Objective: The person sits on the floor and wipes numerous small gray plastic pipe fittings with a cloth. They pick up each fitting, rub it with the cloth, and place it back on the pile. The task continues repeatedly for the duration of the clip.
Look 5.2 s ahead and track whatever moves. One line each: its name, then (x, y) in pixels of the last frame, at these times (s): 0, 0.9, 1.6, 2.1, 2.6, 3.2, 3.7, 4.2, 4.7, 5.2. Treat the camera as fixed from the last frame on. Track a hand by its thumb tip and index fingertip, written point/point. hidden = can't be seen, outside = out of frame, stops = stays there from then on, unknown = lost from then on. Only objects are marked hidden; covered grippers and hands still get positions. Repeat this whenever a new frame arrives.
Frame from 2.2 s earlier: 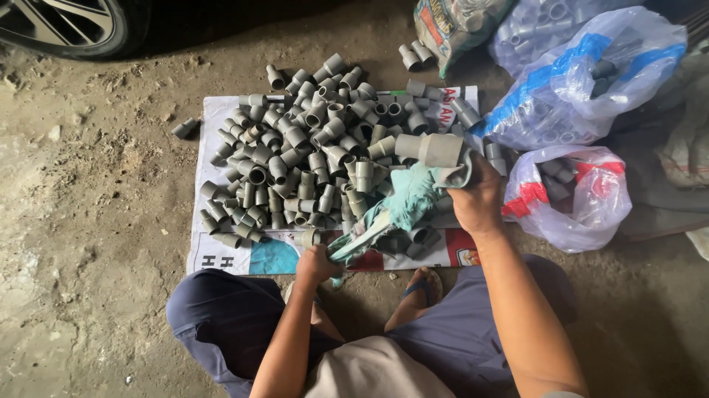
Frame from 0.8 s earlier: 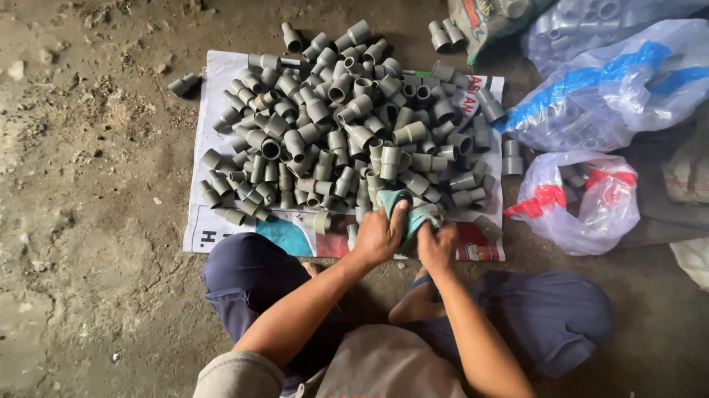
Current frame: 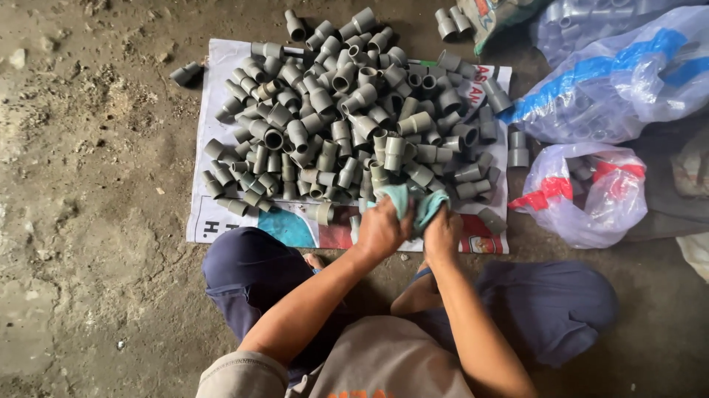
gray plastic pipe reducer fitting: (412, 210) (405, 209) (388, 194) (382, 191) (362, 178) (405, 199) (410, 185) (402, 187) (402, 183) (415, 179)
teal cleaning rag: (413, 206) (405, 212) (394, 191) (382, 187) (390, 213) (417, 207) (422, 182) (424, 183) (445, 189) (428, 173)
left hand: (417, 202)/(404, 213) (385, 181)/(388, 200) (390, 178)/(383, 183) (382, 173)/(376, 188) (352, 153)/(357, 168) (377, 151)/(374, 172) (389, 180)/(395, 195) (392, 170)/(400, 192) (388, 172)/(400, 190) (409, 177)/(415, 187)
right hand: (442, 206)/(425, 213) (408, 230)/(417, 231) (389, 220)/(395, 207) (394, 198)/(391, 214) (420, 201)/(408, 198) (406, 199)/(431, 219) (407, 181)/(420, 197) (419, 184)/(421, 195) (478, 170)/(453, 193) (435, 170)/(439, 163)

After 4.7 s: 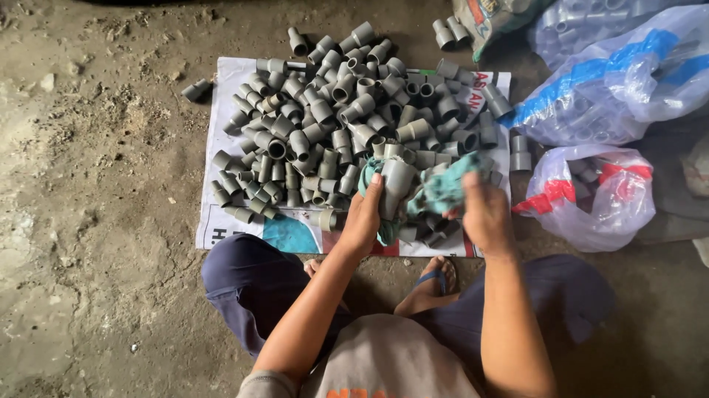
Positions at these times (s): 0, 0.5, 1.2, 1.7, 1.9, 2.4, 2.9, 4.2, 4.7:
gray plastic pipe reducer fitting: (394, 187) (406, 182) (397, 191) (412, 198) (414, 199) (408, 203) (422, 213) (407, 199) (420, 222)
teal cleaning rag: (434, 190) (417, 175) (419, 207) (425, 199) (425, 196) (417, 198) (421, 202) (458, 222) (425, 211)
left hand: (379, 176)/(394, 194) (399, 180)/(407, 190) (384, 181)/(400, 188) (403, 185)/(414, 196) (406, 191)/(417, 200) (398, 189)/(409, 194) (396, 186)/(416, 205) (435, 220)/(417, 197) (443, 230)/(427, 225)
right hand: (464, 170)/(441, 194) (423, 172)/(426, 165) (432, 200)/(428, 198) (437, 204)/(436, 189) (432, 192)/(432, 184) (410, 217)/(406, 215) (441, 225)/(452, 198) (479, 217)/(473, 212) (428, 208)/(427, 200)

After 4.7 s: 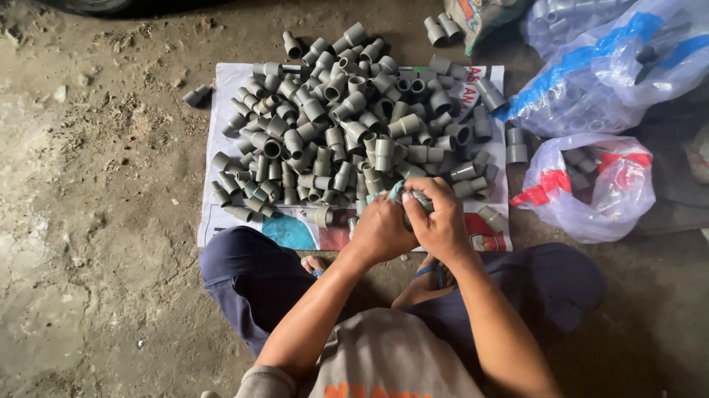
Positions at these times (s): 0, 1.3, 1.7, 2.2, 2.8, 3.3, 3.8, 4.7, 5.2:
gray plastic pipe reducer fitting: (401, 209) hidden hidden hidden (377, 191) (371, 188) (380, 190) (382, 214) (397, 219)
teal cleaning rag: (405, 198) (389, 238) (388, 251) (380, 247) (379, 261) (391, 248) (393, 243) (416, 243) (405, 228)
left hand: (423, 216)/(409, 212) (393, 187)/(394, 190) (409, 190)/(404, 192) (391, 178)/(392, 184) (358, 158)/(369, 160) (341, 157)/(365, 171) (370, 198)/(369, 186) (372, 205)/(393, 209) (409, 240)/(412, 219)
right hand: (407, 194)/(406, 187) (393, 230)/(387, 180) (397, 220)/(404, 169) (401, 220)/(400, 158) (408, 204)/(397, 218) (436, 224)/(441, 216) (451, 212)/(448, 210) (451, 206)/(446, 206) (421, 215)/(424, 208)

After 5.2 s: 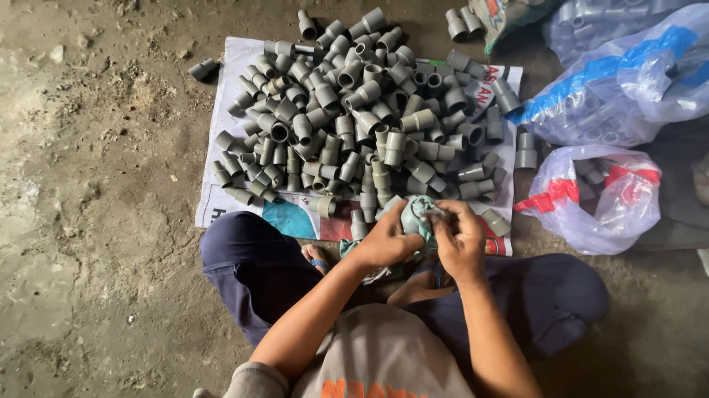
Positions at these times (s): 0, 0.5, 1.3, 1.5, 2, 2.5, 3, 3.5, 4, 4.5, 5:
gray plastic pipe reducer fitting: (410, 217) (419, 209) (412, 235) (412, 227) (408, 239) (398, 213) (397, 203) (400, 196) (411, 202) (408, 193) (398, 192)
teal cleaning rag: (417, 227) (433, 218) (453, 241) (462, 242) (422, 266) (389, 251) (389, 260) (400, 268) (412, 257) (412, 256) (407, 220)
left hand: (421, 240)/(425, 218) (422, 233)/(415, 205) (420, 245)/(427, 219) (417, 238)/(428, 210) (401, 246)/(429, 213) (389, 161)/(386, 180) (380, 154)/(381, 169) (409, 179)/(408, 177) (427, 207)/(420, 176) (397, 182)/(423, 168) (381, 173)/(407, 171)
right hand: (435, 215)/(438, 208) (410, 222)/(426, 203) (486, 211)/(477, 214) (485, 220)/(493, 202) (404, 268)/(413, 245) (405, 238)/(404, 243) (395, 232)/(405, 237) (407, 215)/(404, 226) (410, 213)/(407, 216) (423, 206)/(426, 224) (406, 222)/(407, 208)

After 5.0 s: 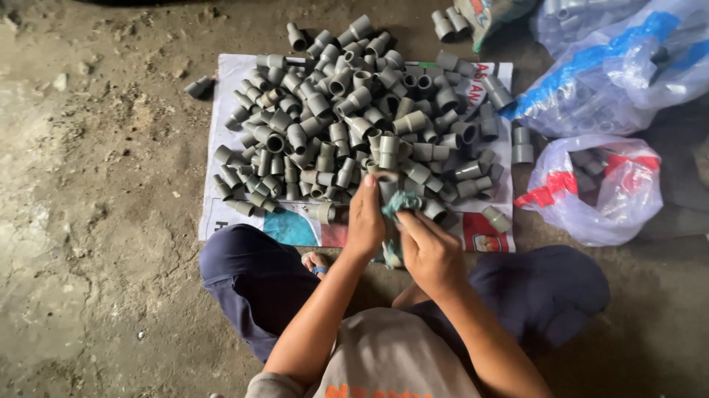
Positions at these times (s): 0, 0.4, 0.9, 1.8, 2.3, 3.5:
gray plastic pipe reducer fitting: (387, 195) (396, 217) (409, 210) (380, 184) (361, 175) (378, 198)
teal cleaning rag: (397, 221) (406, 244) (412, 251) (391, 244) (403, 243) (412, 254)
left hand: (368, 177)/(394, 173) (400, 208)/(413, 202) (414, 226)/(410, 175) (393, 172)/(386, 162) (349, 139)/(359, 151) (369, 171)/(388, 182)
right hand: (396, 224)/(395, 209) (416, 236)/(416, 223) (414, 208)/(422, 229) (402, 197)/(399, 226) (421, 222)/(421, 246) (455, 242)/(440, 258)

